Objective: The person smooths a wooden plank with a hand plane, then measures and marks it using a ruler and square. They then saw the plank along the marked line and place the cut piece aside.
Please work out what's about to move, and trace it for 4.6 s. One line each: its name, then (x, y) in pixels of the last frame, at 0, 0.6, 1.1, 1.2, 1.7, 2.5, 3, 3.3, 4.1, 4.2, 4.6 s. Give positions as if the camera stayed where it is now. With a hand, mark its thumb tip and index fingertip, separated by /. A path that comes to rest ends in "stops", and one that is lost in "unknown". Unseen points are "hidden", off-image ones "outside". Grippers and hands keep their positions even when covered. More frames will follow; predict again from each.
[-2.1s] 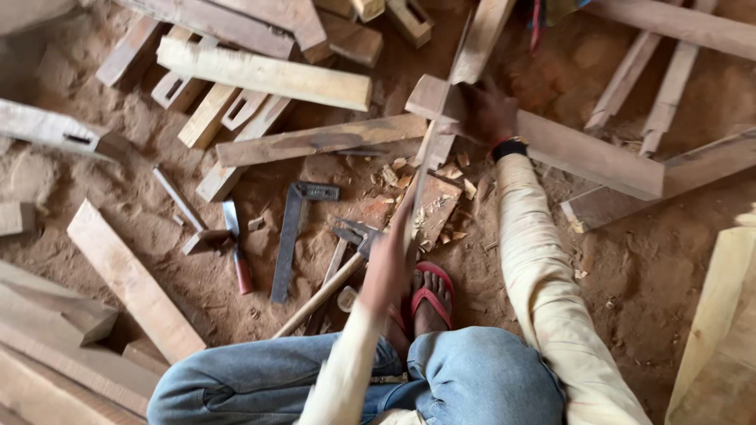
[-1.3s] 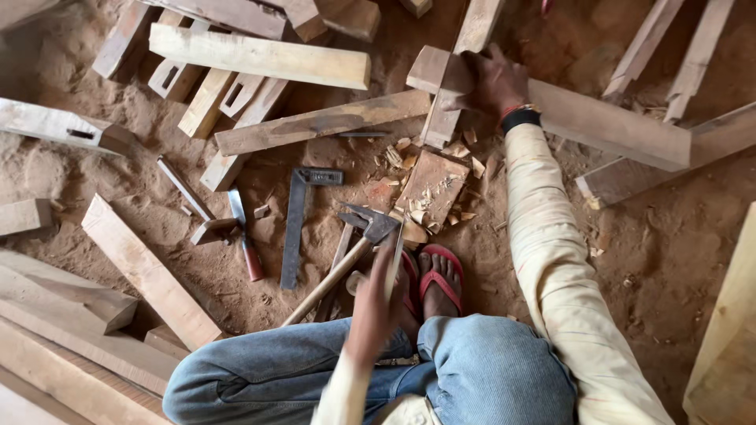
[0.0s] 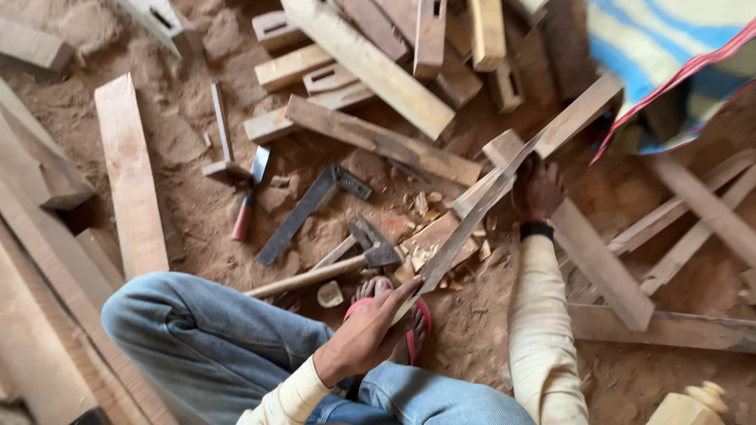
hand saw with white handle: (467, 230) (501, 205) (481, 218) (494, 212) (551, 143) (447, 256) (435, 259) (385, 244) (163, 200) (169, 143) (169, 143)
dark-stained wooden beam with two mortises: (383, 142) (383, 142) (383, 142) (383, 142) (383, 142) (383, 142) (383, 142) (383, 142) (383, 142) (383, 142) (378, 159)
left hand: (407, 330)/(415, 276) (413, 330)/(415, 275) (407, 322)/(412, 272) (403, 322)/(407, 276) (482, 218)/(490, 178) (344, 383)/(351, 337) (351, 379)/(356, 333) (276, 369)/(285, 337) (242, 273)/(237, 249) (305, 197)/(304, 161) (346, 162)/(350, 147)
right hand: (527, 162)/(532, 152) (524, 157)/(527, 161) (524, 158)/(528, 161) (526, 160)/(527, 162) (527, 159)/(530, 159) (527, 162)/(531, 160) (527, 161)/(534, 162) (524, 162)/(530, 163) (521, 167)/(536, 154) (506, 173)/(527, 143) (491, 184)/(511, 142)

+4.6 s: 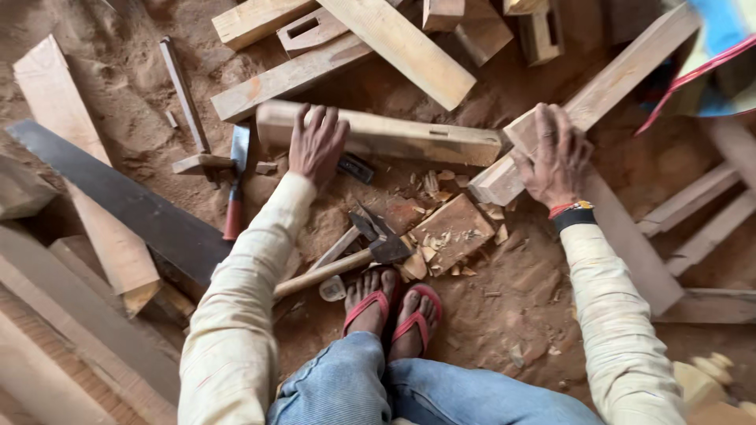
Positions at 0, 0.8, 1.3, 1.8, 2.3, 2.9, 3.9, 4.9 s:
dark-stained wooden beam with two mortises: (380, 135) (109, 96) (67, 71) stops
long pale cream wooden beam: (399, 41) (399, 41) (399, 41) (338, 36) (83, 101) (61, 101) stops
pinkish-brown mortised beam: (443, 12) (443, 12) (443, 12) (443, 12) (443, 12) (443, 12) (115, 64) (89, 57)
left hand: (342, 133)/(345, 116) (169, 148)/(143, 147) (222, 56)/(228, 9) (343, 43)/(351, 3) (17, 24)/outside (290, 21)/(259, 8) (159, 131)/(118, 120) outside

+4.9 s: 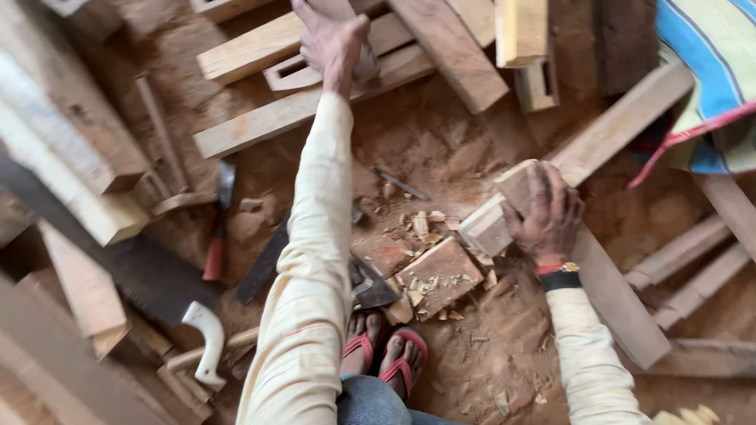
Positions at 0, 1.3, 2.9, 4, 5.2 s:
purplish-brown wooden beam: (340, 21) hidden hidden outside hidden
wide brown wooden beam: (449, 53) (465, 65) hidden (7, 142) (7, 142)
yellow mortised wooden beam: (522, 31) (522, 31) (522, 31) (522, 31) (268, 30)
yellowish wooden beam: hidden hidden (469, 82) (355, 263) outside
left hand: (363, 22)/outside (506, 68)/(460, 63) (445, 52)/(440, 43) (342, 290)/(370, 275) (264, 88)/(215, 45)
right hand: (503, 202)/(534, 165) (489, 176)/(501, 169) (486, 174)/(497, 168) (487, 164)/(507, 158) (490, 175)/(505, 169)

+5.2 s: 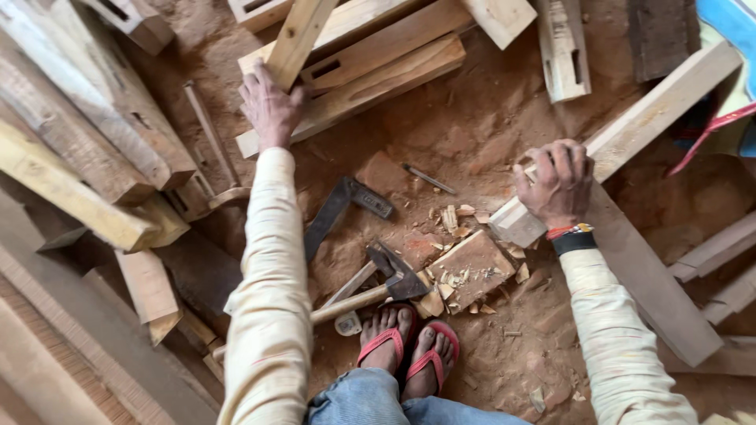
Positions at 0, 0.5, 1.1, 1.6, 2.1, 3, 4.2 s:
yellow mortised wooden beam: (301, 35) (226, 117) (64, 163) stops
greyish beam with orange mark: (354, 97) (354, 97) (354, 97) (370, 105) outside hidden (94, 257)
light beige mortised beam: (501, 17) (501, 17) (501, 17) (501, 17) (501, 17) (493, 40) (73, 216)
left hand: (297, 92)/(253, 53) (216, 134)/(220, 135) (226, 108)/(198, 87) (298, 150)/(304, 97) (19, 186)/outside (477, 16)/(451, 5) (332, 96)/(300, 26)

